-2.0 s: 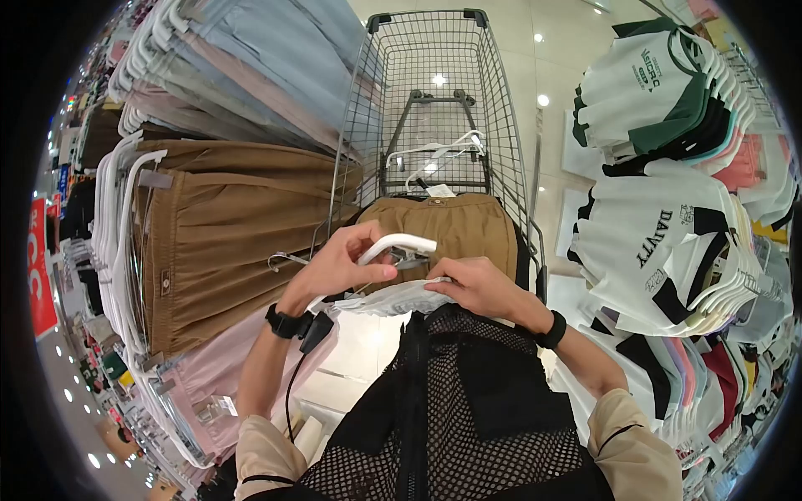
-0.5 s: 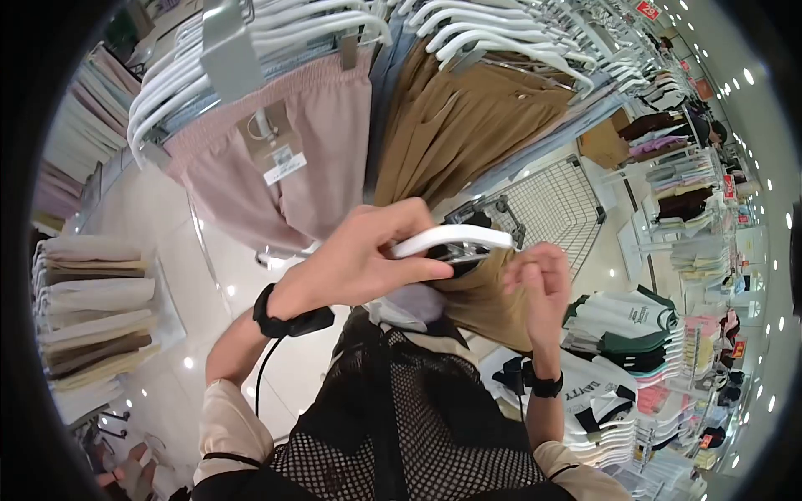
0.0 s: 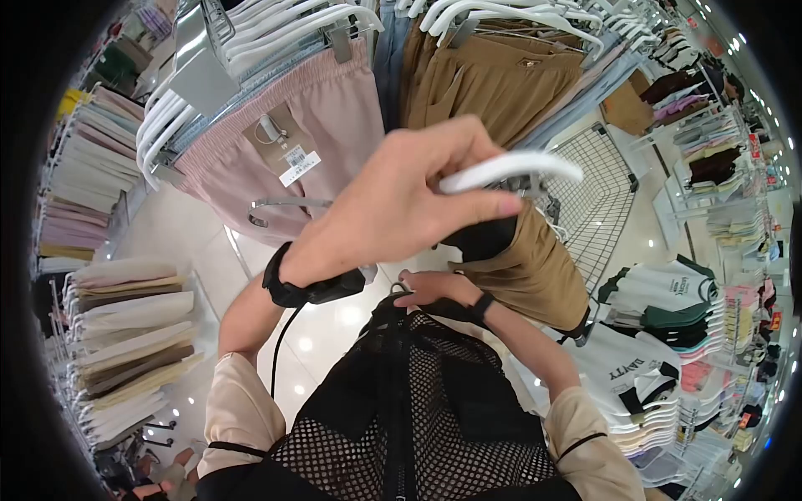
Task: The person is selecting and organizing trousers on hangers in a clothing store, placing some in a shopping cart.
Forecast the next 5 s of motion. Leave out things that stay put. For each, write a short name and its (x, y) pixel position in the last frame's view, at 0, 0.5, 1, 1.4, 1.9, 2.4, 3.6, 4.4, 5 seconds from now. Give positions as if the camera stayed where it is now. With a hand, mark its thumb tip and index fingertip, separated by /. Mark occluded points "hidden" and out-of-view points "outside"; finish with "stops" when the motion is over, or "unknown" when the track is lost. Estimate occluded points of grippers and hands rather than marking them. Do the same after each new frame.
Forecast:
lavender trousers with white lace waistband: (405, 257) (386, 233) (422, 204) (478, 282) (506, 360) (532, 388) (575, 386) (545, 361) (302, 272)
white clip hanger: (470, 182) (421, 92) (440, 159) (480, 158) (591, 298) (579, 386) (607, 379) (565, 345) (308, 247)
left hand: (504, 207)/(492, 173) (563, 30)/(519, 24) outside (560, 133)/(527, 127) (646, 308)/(630, 285) (602, 399)/(607, 379) (623, 402)/(619, 391) (595, 373)/(605, 345) (463, 269)/(446, 217)
right hand: (398, 307)/(405, 280) (364, 300)/(386, 267) (413, 255)/(424, 239) (531, 316)/(543, 298) (542, 371)/(546, 362) (575, 395)/(585, 388) (622, 393)/(631, 389) (602, 393)/(670, 332) (450, 241)/(474, 232)

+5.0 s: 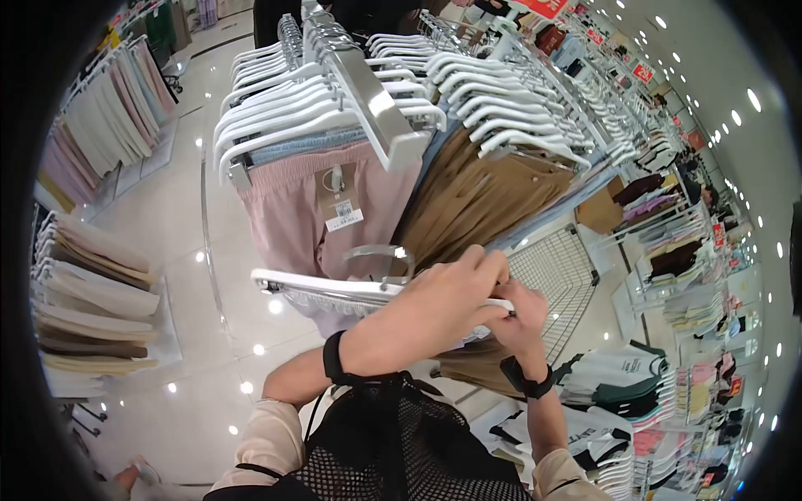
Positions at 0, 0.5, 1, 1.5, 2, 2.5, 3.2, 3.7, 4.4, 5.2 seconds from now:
lavender trousers with white lace waistband: (345, 307) (367, 243) (337, 222) (336, 237) stops
white clip hanger: (370, 287) (389, 176) (325, 139) (349, 130) stops
brown trousers: (476, 363) (476, 363) (476, 363) (476, 363) (476, 363) (516, 337) (549, 332) (565, 348) (516, 355) (551, 336)
left hand: (499, 315)/(492, 282) (286, 217)/(260, 178) (252, 183)/(224, 164) (300, 275)/(277, 252) (423, 308)/(424, 293) (515, 301)/(516, 288) (531, 299)/(522, 279) (584, 322)/(575, 328) (473, 325)/(469, 318) (534, 303)/(530, 300)
right hand: (477, 301)/(495, 297) (498, 187)/(503, 183) (411, 127)/(417, 112) (407, 294)/(404, 269) (537, 316)/(534, 309) (520, 325)/(517, 333) (570, 328)/(569, 325) (614, 370)/(610, 366) (554, 380)/(554, 379) (570, 336)/(572, 341)

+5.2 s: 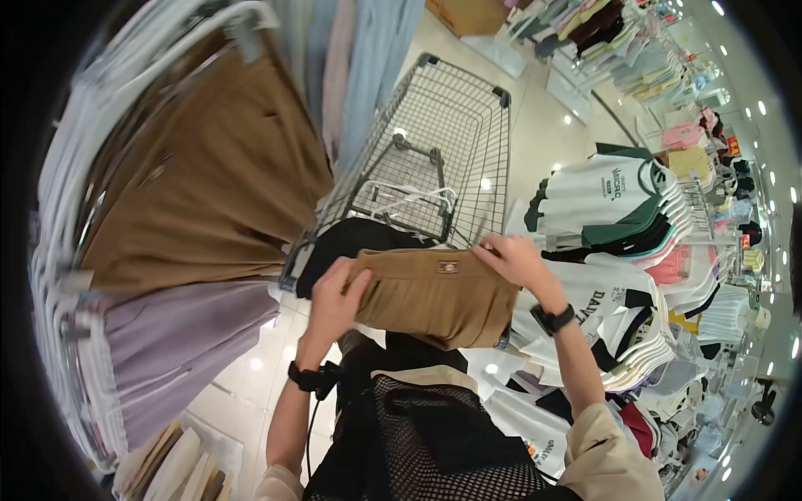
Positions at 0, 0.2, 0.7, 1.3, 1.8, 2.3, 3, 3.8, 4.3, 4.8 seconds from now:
brown trousers: (432, 298) (424, 281) (423, 308) (424, 308) (410, 284) (413, 280) (419, 309) (425, 312) (427, 304) (434, 298)
white clip hanger: (407, 190) (407, 190) (397, 187) (385, 192) (395, 200) (412, 195) (417, 239) (430, 260) (438, 248) (448, 172)
left hand: (367, 273)/(362, 267) (363, 246)/(357, 245) (360, 261)/(347, 263) (354, 272)/(350, 260) (361, 263)/(358, 251) (367, 251)/(358, 247) (369, 259)/(363, 245) (376, 265)/(367, 257) (378, 263)/(370, 257) (377, 262)/(373, 251)
right hand: (480, 251)/(490, 251) (445, 216)/(452, 208) (403, 199)/(408, 183) (373, 202)/(380, 189) (378, 209)/(384, 202) (406, 208)/(397, 188) (406, 264)/(418, 240) (432, 272)/(422, 251) (436, 260)/(435, 244) (447, 203)/(455, 193)

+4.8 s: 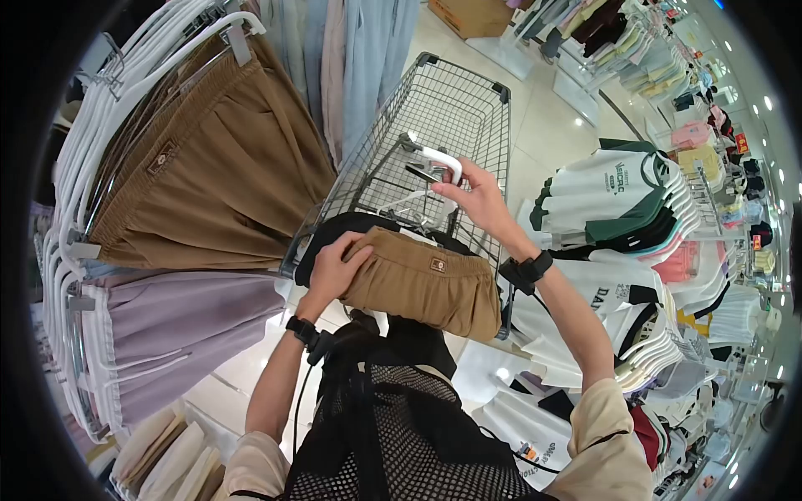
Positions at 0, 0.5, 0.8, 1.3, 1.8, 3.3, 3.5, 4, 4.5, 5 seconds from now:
brown trousers: (424, 286) (412, 288) (399, 306) (367, 335) (333, 347) (314, 291) (311, 282) (313, 285) (345, 293) (346, 287)
white clip hanger: (436, 160) (432, 201) (414, 248) (412, 269) (388, 297) (328, 238) (332, 240) (332, 241) (339, 247) (346, 244)
left hand: (368, 249)/(365, 239) (366, 267)/(363, 255) (364, 293)/(359, 277) (347, 316)/(338, 303) (336, 332)/(332, 319) (269, 236)/(283, 230) (267, 235)/(279, 230) (268, 242)/(279, 232) (275, 250)/(274, 253) (277, 245)/(274, 248)
right hand: (432, 188)/(441, 179) (437, 217)/(436, 199) (419, 263)/(438, 248) (414, 285)/(433, 277) (393, 314)/(415, 303) (406, 304)/(424, 297) (395, 326)/(411, 317) (374, 333)/(383, 322) (414, 305)/(418, 313) (421, 294)/(425, 300)

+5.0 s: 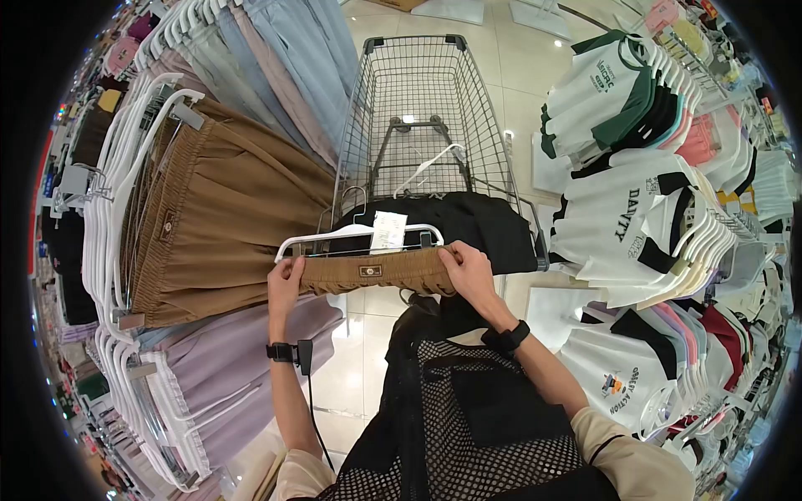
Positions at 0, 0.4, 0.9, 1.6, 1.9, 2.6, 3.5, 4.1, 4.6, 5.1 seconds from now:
brown trousers: (373, 272) (373, 271) (373, 272) (356, 278) (340, 277) (327, 267) (331, 267) (344, 271) (349, 269) (389, 268)
white clip hanger: (358, 233) (356, 234) (353, 235) (334, 241) (327, 238) (334, 220) (334, 215) (367, 223) (370, 220) (382, 228)
left hand: (300, 258)/(300, 263) (297, 262)/(301, 262) (294, 266)/(296, 265) (294, 266)/(301, 273) (295, 266)/(301, 270) (280, 247)/(282, 252) (275, 241)/(280, 244) (310, 238)/(306, 241) (308, 231)/(291, 220) (436, 237)/(440, 212)
right hand: (443, 252)/(450, 257) (441, 250)/(452, 253) (441, 249)/(453, 253) (294, 238)/(312, 211) (285, 242)/(297, 242) (295, 219)/(308, 221) (294, 217)/(305, 220) (429, 316)/(441, 295) (418, 300)/(430, 294) (438, 268)/(442, 267)

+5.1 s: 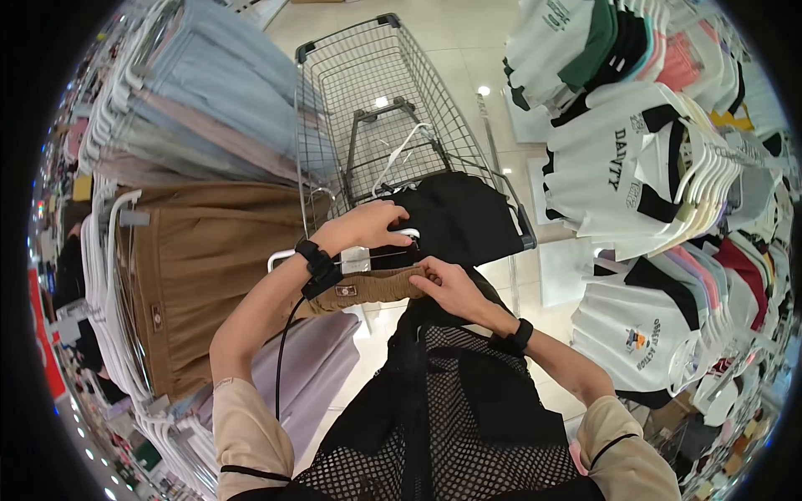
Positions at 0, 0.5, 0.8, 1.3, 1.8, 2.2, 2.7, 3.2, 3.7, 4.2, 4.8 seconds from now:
brown trousers: (366, 288) (376, 286) (386, 283) (395, 284) (392, 283) (367, 280) (351, 277) (336, 283) (337, 287) (340, 303) (317, 379)
white clip hanger: (351, 249) (340, 245) (343, 253) (340, 264) (340, 258) (361, 241) (340, 221) (316, 222) (312, 230) (308, 260) (267, 350)
left hand: (406, 244)/(407, 214) (408, 251)/(411, 225) (413, 251)/(415, 231) (408, 258)/(410, 246) (405, 255)/(405, 235) (395, 246)/(401, 231) (361, 224)/(357, 223) (337, 220)/(334, 226) (326, 226)/(331, 226) (305, 278)/(299, 240) (280, 391)/(277, 377)
right hand: (414, 278)/(419, 274) (417, 274)/(421, 271) (417, 274)/(423, 273) (416, 276)/(421, 274) (416, 277)/(419, 273) (413, 276)/(411, 267) (398, 255)/(397, 245) (376, 245)/(374, 233) (364, 226)/(370, 218) (333, 251)/(330, 237) (283, 313)/(280, 287)

